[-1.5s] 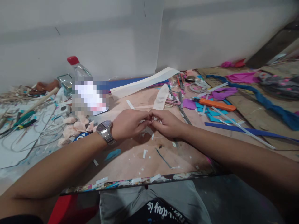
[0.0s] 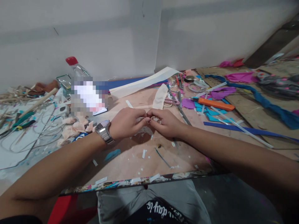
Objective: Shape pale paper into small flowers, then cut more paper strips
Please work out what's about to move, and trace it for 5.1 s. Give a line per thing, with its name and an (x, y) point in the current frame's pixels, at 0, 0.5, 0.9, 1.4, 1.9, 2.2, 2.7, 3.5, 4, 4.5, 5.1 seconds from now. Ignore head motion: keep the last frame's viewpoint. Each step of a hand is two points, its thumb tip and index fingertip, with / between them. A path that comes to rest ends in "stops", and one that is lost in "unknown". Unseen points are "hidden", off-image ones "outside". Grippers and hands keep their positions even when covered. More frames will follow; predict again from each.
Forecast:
left hand: (150, 119)/(144, 123) (152, 118)/(147, 121) (151, 118)/(146, 122) (150, 120)/(146, 123) (151, 121)/(145, 124) (150, 120)/(146, 124) (151, 120)/(145, 122) (152, 122)/(155, 107) (153, 120)/(154, 112) (150, 116)/(150, 111) (150, 117)/(150, 114)
right hand: (147, 121)/(148, 122) (149, 117)/(150, 118) (149, 118)/(149, 118) (148, 119)/(148, 121) (148, 121)/(149, 123) (148, 120)/(149, 123) (149, 119)/(149, 123) (150, 121)/(148, 123) (150, 118)/(149, 121) (151, 113)/(150, 117) (150, 115)/(152, 120)

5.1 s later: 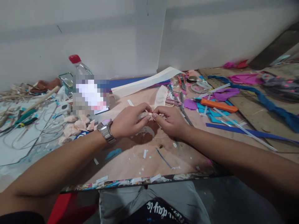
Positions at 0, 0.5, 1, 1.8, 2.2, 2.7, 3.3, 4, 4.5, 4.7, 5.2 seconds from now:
left hand: (152, 117)/(152, 114) (152, 117)/(151, 116) (152, 116)/(150, 116) (150, 118)/(150, 118) (149, 120)/(150, 120) (152, 120)/(149, 121) stops
right hand: (153, 115)/(154, 120) (152, 116)/(152, 121) (151, 116)/(152, 121) (151, 118)/(154, 124) (151, 120)/(155, 125) (149, 121)/(154, 126) (149, 121)/(153, 127) (150, 124)/(150, 129) stops

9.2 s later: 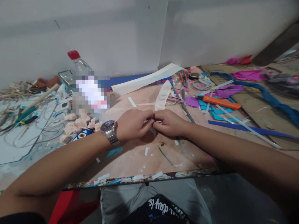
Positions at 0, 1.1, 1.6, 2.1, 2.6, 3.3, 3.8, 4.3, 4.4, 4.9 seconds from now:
left hand: (153, 121)/(150, 122) (151, 113)/(150, 114) (151, 113)/(147, 119) (152, 114)/(148, 119) (152, 114)/(149, 122) (152, 114)/(146, 121) (153, 116)/(146, 123) (150, 113)/(147, 120) (148, 114)/(147, 119) (151, 112)/(148, 116)
right hand: (152, 123)/(150, 127) (152, 113)/(152, 118) (151, 115)/(151, 117) (153, 115)/(153, 117) (153, 116)/(151, 117) (151, 114)/(151, 115) (150, 115)/(149, 114) (152, 115)/(150, 114) (151, 115)/(149, 114) (151, 112)/(152, 113)

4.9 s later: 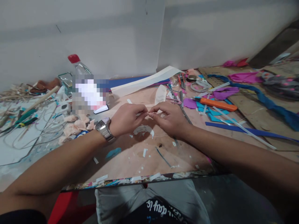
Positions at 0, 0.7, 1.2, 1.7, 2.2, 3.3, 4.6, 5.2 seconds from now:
pale crepe paper strip: (161, 96) (163, 96) (165, 96) (166, 96) (166, 95) (168, 98) stops
left hand: (149, 113)/(146, 117) (148, 115)/(145, 119) (149, 115)/(142, 122) (149, 116)/(143, 124) (150, 114)/(145, 121) (148, 113)/(147, 116) (148, 116)/(145, 122) (150, 114)/(146, 119)

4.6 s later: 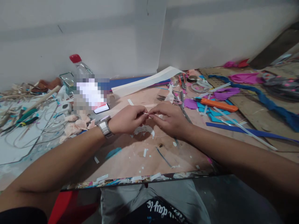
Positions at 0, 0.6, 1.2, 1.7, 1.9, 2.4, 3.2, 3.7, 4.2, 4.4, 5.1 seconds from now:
pale crepe paper strip: (170, 98) (169, 97) (171, 99) (171, 97) (171, 97) (171, 99) (183, 104) stops
left hand: (149, 116)/(145, 122) (151, 114)/(147, 119) (154, 116)/(149, 121) (154, 117)/(147, 126) (152, 119)/(145, 124) (150, 116)/(149, 118) (151, 115)/(150, 116) (148, 114)/(150, 116) (154, 114)/(150, 117) (152, 110)/(148, 124) (152, 116)/(146, 122)

